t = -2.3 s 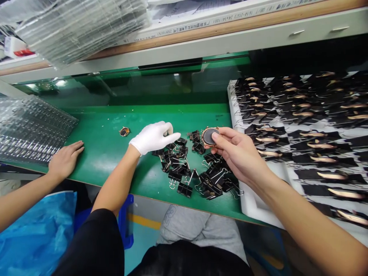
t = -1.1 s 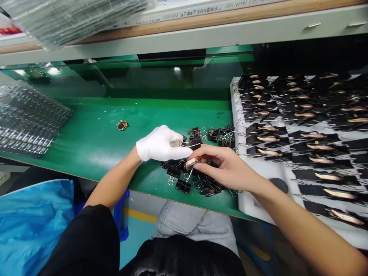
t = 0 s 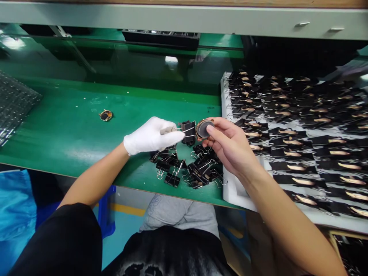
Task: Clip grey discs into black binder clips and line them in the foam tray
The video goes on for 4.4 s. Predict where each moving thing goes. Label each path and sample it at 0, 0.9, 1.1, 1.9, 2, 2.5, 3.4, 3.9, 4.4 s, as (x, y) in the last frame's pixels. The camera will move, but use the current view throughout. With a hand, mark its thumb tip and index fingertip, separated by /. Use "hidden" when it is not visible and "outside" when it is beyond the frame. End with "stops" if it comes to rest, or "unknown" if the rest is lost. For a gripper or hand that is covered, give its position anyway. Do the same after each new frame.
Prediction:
rose-gold watch case with grey disc: (205, 129) (209, 124) (209, 123) (225, 118) (227, 118) (221, 121) (201, 138) (201, 139) (211, 132)
black binder clip: (189, 133) (194, 130) (195, 129) (214, 131) (226, 133) (222, 135) (211, 146) (213, 149) (221, 142)
black binder clip: hidden hidden hidden (172, 132) (172, 132) (174, 130) (203, 120) (205, 121) (220, 116)
left hand: (183, 137)/(171, 145) (186, 138)/(174, 146) (188, 137)/(174, 146) (174, 117)/(164, 130) (174, 124)/(158, 131) (176, 121)/(160, 131) (187, 80)/(199, 108) (188, 43)/(209, 99) (223, 56)/(214, 107)
right hand: (203, 125)/(203, 125) (204, 126)/(211, 122) (204, 126)/(210, 122) (224, 116)/(220, 116) (229, 111)/(222, 117) (219, 115)/(215, 120) (193, 139)/(191, 131) (192, 144)/(192, 132) (202, 135)/(201, 126)

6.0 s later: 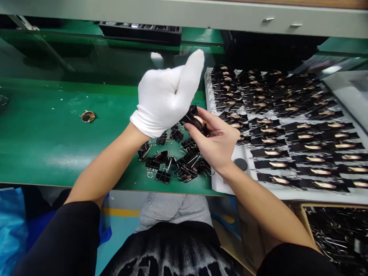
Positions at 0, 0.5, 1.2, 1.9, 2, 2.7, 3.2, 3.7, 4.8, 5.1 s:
rose-gold watch case with grey disc: (198, 122) (203, 115) (205, 112) (208, 111) (210, 109) (212, 112) (217, 108) (228, 117) (233, 144) (231, 144)
black binder clip: (205, 130) (215, 118) (216, 119) (219, 119) (221, 117) (223, 118) (227, 114) (244, 122) (248, 149) (247, 147)
black binder clip: hidden (192, 109) (191, 110) (193, 111) (195, 109) (197, 112) (201, 110) (213, 115) (223, 141) (222, 141)
right hand: (188, 124)/(194, 106) (190, 124)/(205, 92) (196, 118)/(198, 114) (200, 117)/(199, 113) (201, 115)/(201, 111) (196, 119)/(202, 115) (203, 114)/(205, 108) (219, 125)/(219, 119) (233, 148)/(232, 144) (233, 146)/(233, 143)

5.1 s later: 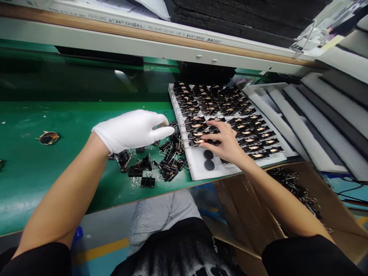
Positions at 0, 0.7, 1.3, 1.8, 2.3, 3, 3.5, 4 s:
left hand: (172, 130)/(166, 132) (174, 131)/(166, 134) (173, 133)/(168, 133) (173, 134)/(167, 134) (172, 133)/(167, 134) (168, 127)/(161, 130) (107, 106)/(109, 103) (53, 132)/(36, 128)
right hand: (200, 143)/(200, 141) (200, 141)/(198, 140) (199, 142)/(198, 141) (200, 143)/(200, 142) (202, 146)/(201, 140) (209, 161)/(208, 156) (210, 165)/(205, 159) unknown

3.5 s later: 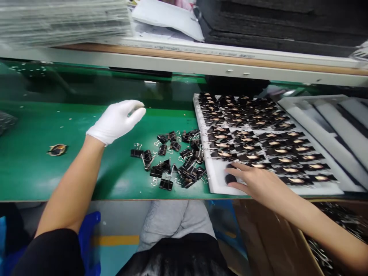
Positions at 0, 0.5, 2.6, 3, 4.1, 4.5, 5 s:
rose-gold watch case: (100, 134) (100, 136) (130, 133) (131, 136) (147, 134) (185, 122) (189, 119)
grey disc: (231, 179) (231, 179) hidden (158, 130) (170, 128) (181, 124) (185, 122)
grey disc: (231, 168) (231, 168) hidden (160, 131) (172, 131) hidden hidden
left hand: (143, 111)/(144, 109) (101, 128)/(90, 124) (131, 129)/(130, 125) (130, 126)/(132, 129) (151, 138)/(147, 128) (188, 127)/(181, 115) (189, 119)/(175, 128)

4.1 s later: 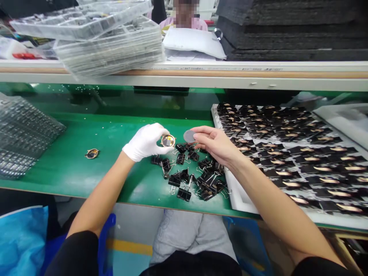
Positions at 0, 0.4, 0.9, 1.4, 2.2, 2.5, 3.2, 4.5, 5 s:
rose-gold watch case: (168, 141) (204, 132) (210, 129) (213, 128) (215, 131) (218, 130) (227, 122) (230, 122) (231, 128)
grey disc: (189, 136) (207, 132) (211, 129) (213, 128) (216, 131) (218, 130) (228, 123) (231, 122) (231, 128)
black binder clip: hidden hidden (192, 145) (181, 149) (201, 132) (214, 121) (216, 125) (220, 124) (219, 131)
left hand: (171, 146)/(167, 136) (208, 136)/(201, 124) (210, 129)/(195, 137) (184, 145)/(173, 146) (210, 123)/(186, 134) (213, 124)/(189, 135) (211, 125)/(192, 134) (212, 129)/(197, 138) (213, 138)/(194, 140)
right hand: (189, 135)/(189, 131) (208, 127)/(209, 126) (213, 126)/(206, 128) (214, 123)/(210, 126) (216, 126)/(208, 128) (218, 125)/(211, 127) (228, 119)/(222, 119) (227, 126)/(223, 118) (226, 131)/(224, 124)

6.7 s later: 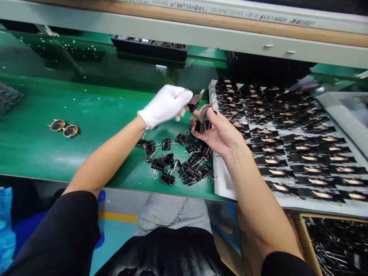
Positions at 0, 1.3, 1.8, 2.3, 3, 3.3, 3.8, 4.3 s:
rose-gold watch case: (206, 114) (221, 119) (222, 117) (212, 113) (223, 123) (249, 140) (240, 164) (240, 164)
grey disc: (207, 115) (221, 120) (222, 118) (212, 113) (223, 124) (247, 145) hidden hidden
black binder clip: (202, 126) (230, 122) (232, 121) (225, 115) (236, 127) (265, 145) (253, 169) (255, 169)
black binder clip: (195, 102) (210, 119) (212, 115) (200, 110) (212, 123) (233, 142) (228, 162) (229, 162)
left hand: (191, 94)/(183, 109) (203, 118)/(179, 122) (206, 117)/(185, 124) (208, 98)/(187, 118) (219, 114)/(198, 132) (226, 140)/(216, 138) (213, 130)/(212, 128) (213, 132)/(208, 130)
right hand: (203, 108)/(201, 111) (212, 124)/(209, 113) (213, 122)/(211, 110) (205, 127)/(225, 82) (232, 113)/(223, 114) (247, 148)/(242, 141) (242, 166)/(238, 164) (247, 166)/(243, 163)

